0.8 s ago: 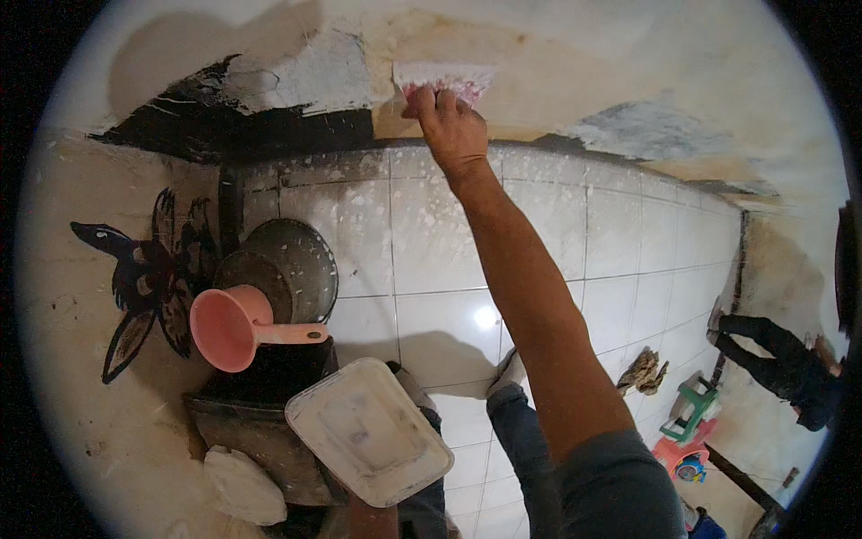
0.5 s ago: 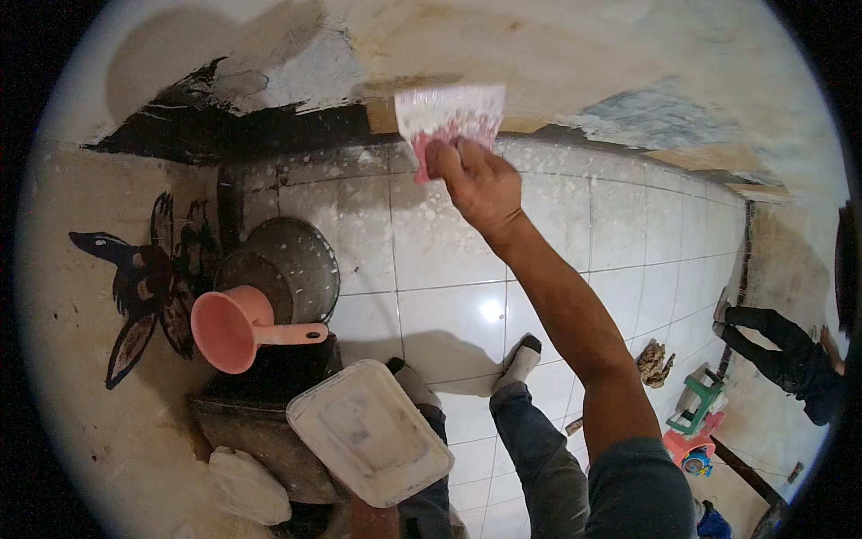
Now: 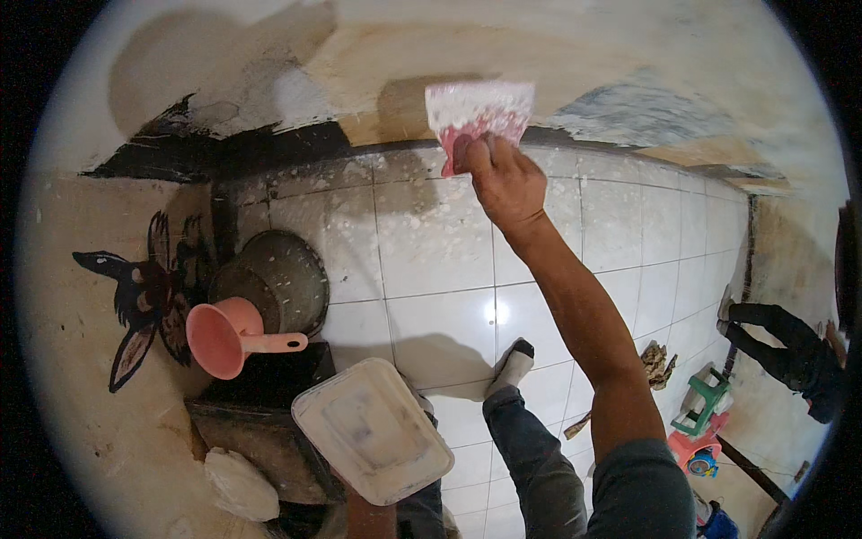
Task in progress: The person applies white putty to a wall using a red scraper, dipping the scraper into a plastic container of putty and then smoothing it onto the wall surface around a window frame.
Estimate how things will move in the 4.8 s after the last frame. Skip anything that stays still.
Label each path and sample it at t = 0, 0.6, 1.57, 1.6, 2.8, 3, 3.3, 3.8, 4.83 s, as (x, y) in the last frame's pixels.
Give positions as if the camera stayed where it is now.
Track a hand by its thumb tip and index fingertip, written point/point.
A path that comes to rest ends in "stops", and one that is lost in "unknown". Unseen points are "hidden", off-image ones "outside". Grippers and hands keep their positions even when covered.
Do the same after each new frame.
red plastic putty scraper: (478, 119) (651, 121) (561, 149) (573, 149) (473, 151) (520, 145) (526, 158) (454, 145) (497, 158)
right hand: (468, 153)/(472, 152) (618, 143)/(624, 144) (550, 177)/(556, 158) (556, 173)/(562, 156) (470, 178)/(472, 164) (517, 175)/(525, 159) (521, 169)/(520, 162) (451, 149)/(443, 147) (485, 171)/(488, 167)

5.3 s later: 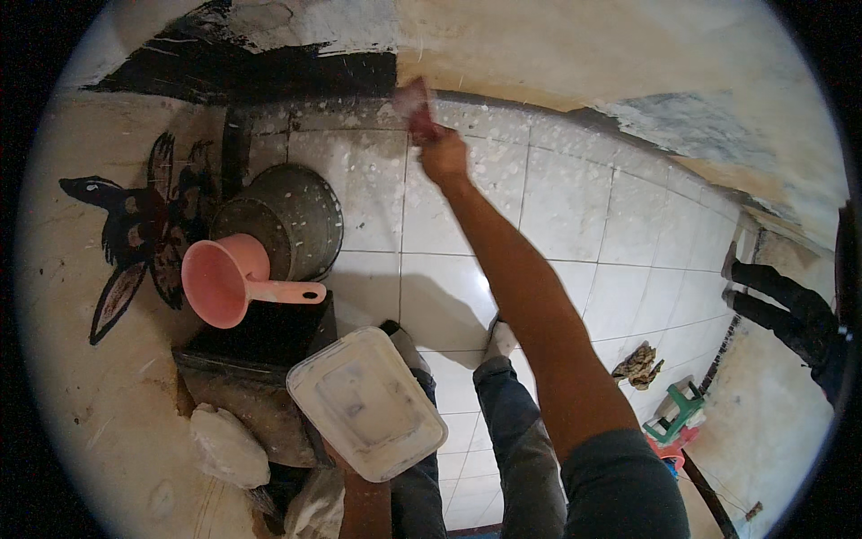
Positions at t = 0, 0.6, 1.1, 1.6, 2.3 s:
red plastic putty scraper: (416, 108) (488, 85) (508, 140) (483, 85) (649, 308)
right hand: (419, 136)/(420, 135) (429, 92)/(444, 93) (510, 162)/(509, 159) (468, 105)/(478, 108) (643, 329)/(642, 315)

